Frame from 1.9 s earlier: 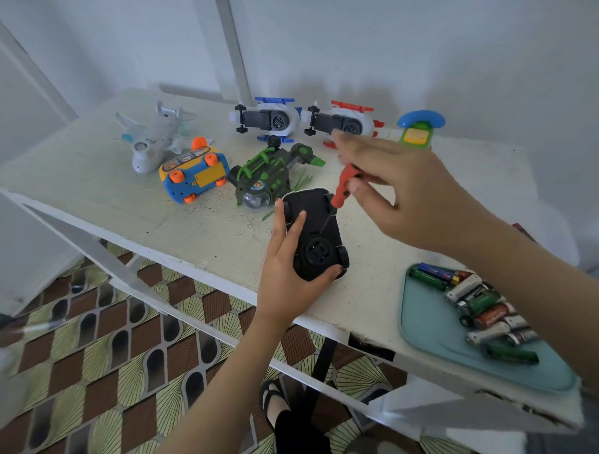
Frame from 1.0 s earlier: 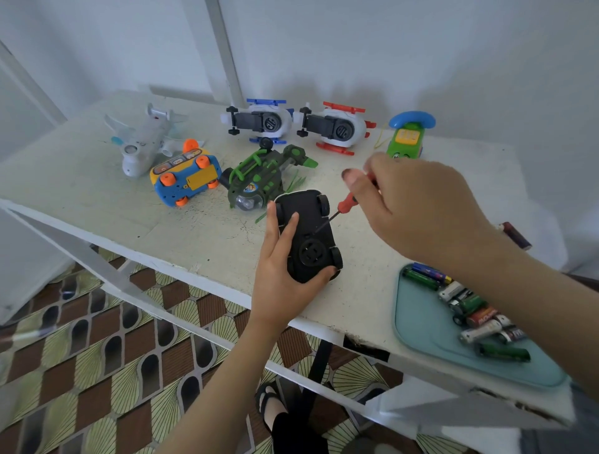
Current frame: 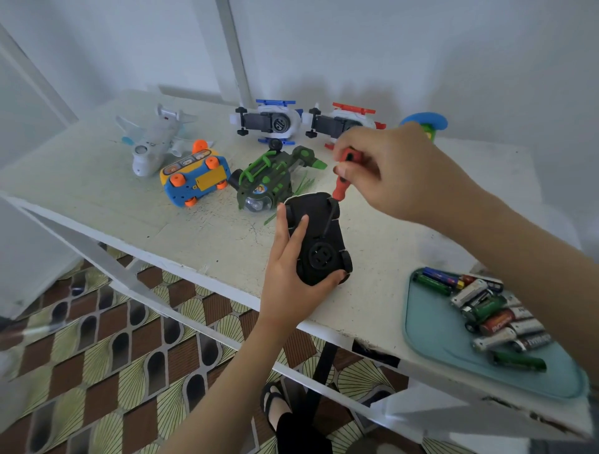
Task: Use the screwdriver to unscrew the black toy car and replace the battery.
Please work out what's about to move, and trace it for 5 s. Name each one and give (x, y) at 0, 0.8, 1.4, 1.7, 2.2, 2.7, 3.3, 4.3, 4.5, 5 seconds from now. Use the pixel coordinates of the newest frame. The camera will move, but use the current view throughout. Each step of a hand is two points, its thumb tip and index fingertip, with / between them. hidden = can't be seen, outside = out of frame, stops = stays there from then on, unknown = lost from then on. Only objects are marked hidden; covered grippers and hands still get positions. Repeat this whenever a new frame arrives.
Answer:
red-handled screwdriver: (341, 187) (331, 197) (325, 194) (325, 196) (331, 193) (337, 198) (327, 200) (397, 188) (405, 218) (385, 281)
left hand: (342, 269)/(307, 214) (344, 268)/(308, 213) (343, 268)/(308, 214) (343, 268)/(308, 215) (343, 267)/(307, 214) (344, 267)/(308, 213) (343, 268)/(307, 215) (344, 269)/(309, 213) (347, 272)/(308, 213) (354, 287)/(306, 209)
right hand: (343, 160)/(341, 163) (324, 179)/(324, 175) (318, 160)/(302, 135) (308, 176)/(289, 149) (328, 157)/(299, 138) (309, 158)/(356, 182) (326, 179)/(316, 179) (405, 189)/(407, 170) (410, 247)/(392, 237) (374, 305)/(370, 295)

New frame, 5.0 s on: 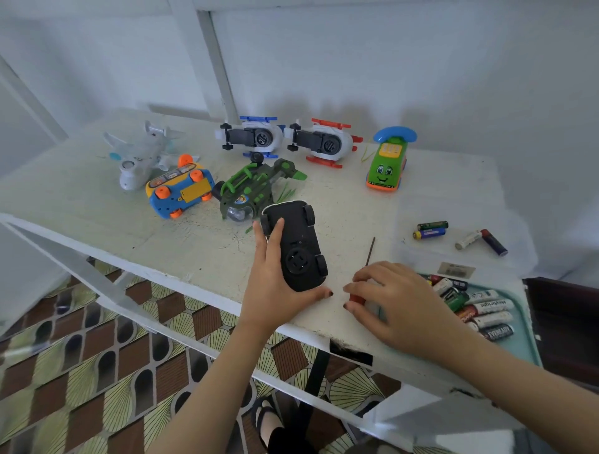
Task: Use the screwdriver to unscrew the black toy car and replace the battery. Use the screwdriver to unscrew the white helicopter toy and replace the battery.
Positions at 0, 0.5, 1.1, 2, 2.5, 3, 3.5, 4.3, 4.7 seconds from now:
toy police car with black underside: (295, 245) (292, 217) (330, 155) (338, 174) (320, 122) (317, 142) (315, 143) (320, 149) (320, 149)
white toy helicopter with red skids: (321, 141) (321, 141) (321, 141) (331, 128) (266, 11) (243, 73) (245, 102) (264, 107) (281, 107)
left hand: (330, 290)/(283, 217) (326, 249)/(272, 194) (308, 148)/(315, 134) (321, 126)/(314, 123) (255, 27)/(261, 40) (229, 79)/(231, 88) (225, 101)/(232, 124) (245, 112)/(248, 122) (262, 120)/(256, 102)
right hand: (345, 304)/(343, 296) (346, 218)/(334, 222) (354, 152)/(330, 158) (341, 166)/(338, 178) (314, 112)/(337, 128) (307, 136)/(341, 134) (315, 141)/(338, 137) (309, 65)/(300, 70) (287, 69)/(313, 59)

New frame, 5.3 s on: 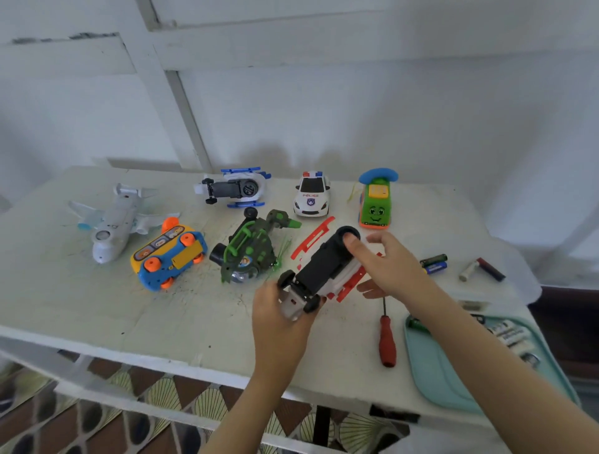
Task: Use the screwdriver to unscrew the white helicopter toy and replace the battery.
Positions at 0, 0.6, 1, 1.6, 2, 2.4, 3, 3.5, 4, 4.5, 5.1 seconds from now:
red-handled screwdriver: (386, 328) (384, 319) (397, 273) (347, 265) (346, 261) (344, 263) (342, 261) (337, 263) (337, 263) (336, 255) (331, 248)
white toy helicopter with red skids: (324, 265) (326, 275) (327, 273) (322, 280) (323, 279) (323, 280) (324, 280) (321, 280) (323, 280) stops
right hand: (345, 230)/(360, 236) (382, 328)/(407, 345) (402, 271)/(416, 265) (368, 259)/(360, 240) (366, 254)/(357, 241) (365, 256)/(355, 243) (362, 254)/(350, 238) (354, 259)/(337, 235) (356, 233)/(357, 215) (345, 231)/(336, 210) (349, 222)/(328, 205)

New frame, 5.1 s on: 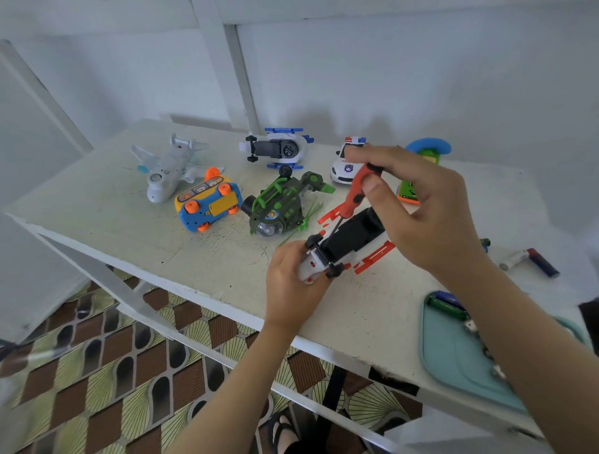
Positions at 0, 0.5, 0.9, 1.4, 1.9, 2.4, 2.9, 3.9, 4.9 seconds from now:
red-handled screwdriver: (351, 203) (358, 209) (355, 213) (351, 204) (351, 199) (350, 209) (351, 209) (352, 207) (358, 214)
right hand: (370, 172)/(349, 151) (376, 175)/(375, 157) (366, 169)/(369, 158) (362, 176)/(365, 148) (345, 182)/(350, 153) (355, 182)/(351, 147) (359, 174)/(353, 147) (351, 177)/(349, 154) (372, 181)/(369, 155)

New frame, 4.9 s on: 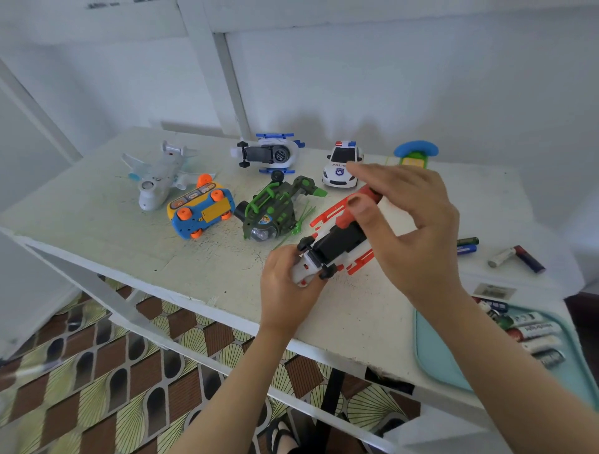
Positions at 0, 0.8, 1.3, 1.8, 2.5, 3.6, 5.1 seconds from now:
red-handled screwdriver: (348, 216) (351, 217) (351, 210) (356, 213) (371, 270) (366, 277) (433, 247)
white toy helicopter with red skids: (335, 243) (336, 243) (336, 243) (335, 242) (332, 232) (329, 231) (338, 235)
left hand: (328, 263)/(307, 251) (327, 264)/(308, 248) (328, 264)/(307, 249) (327, 263)/(307, 250) (319, 259)/(300, 249) (314, 258)/(297, 248) (324, 260)/(310, 242)
right hand: (361, 184)/(357, 159) (368, 197)/(360, 153) (370, 186)/(366, 154) (361, 195)/(358, 166) (362, 268)/(353, 264) (364, 275)/(354, 282) (431, 245)/(421, 238)

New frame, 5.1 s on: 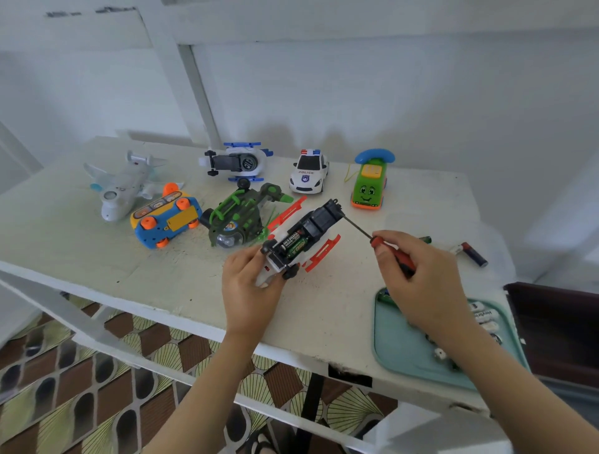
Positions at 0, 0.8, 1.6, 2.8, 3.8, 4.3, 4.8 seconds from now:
red-handled screwdriver: (382, 245) (460, 255) (504, 258) (490, 260) (459, 251) (482, 244) (499, 244)
white toy helicopter with red skids: (299, 238) (374, 206) (429, 212) (418, 202) (423, 204) (424, 207) (428, 210)
green AA battery: (297, 248) (397, 209) (462, 214) (484, 259) stops
left hand: (286, 263)/(273, 246) (351, 226)/(346, 200) (401, 225)/(399, 201) (389, 215)/(388, 195) (396, 219)/(391, 200) (394, 223)/(395, 201) (397, 222)/(399, 201)
right hand: (379, 243)/(372, 238) (452, 257)/(450, 262) (496, 257)/(490, 262) (484, 260)/(483, 271) (454, 246)/(453, 255) (482, 241)/(473, 254) (498, 242)/(487, 259)

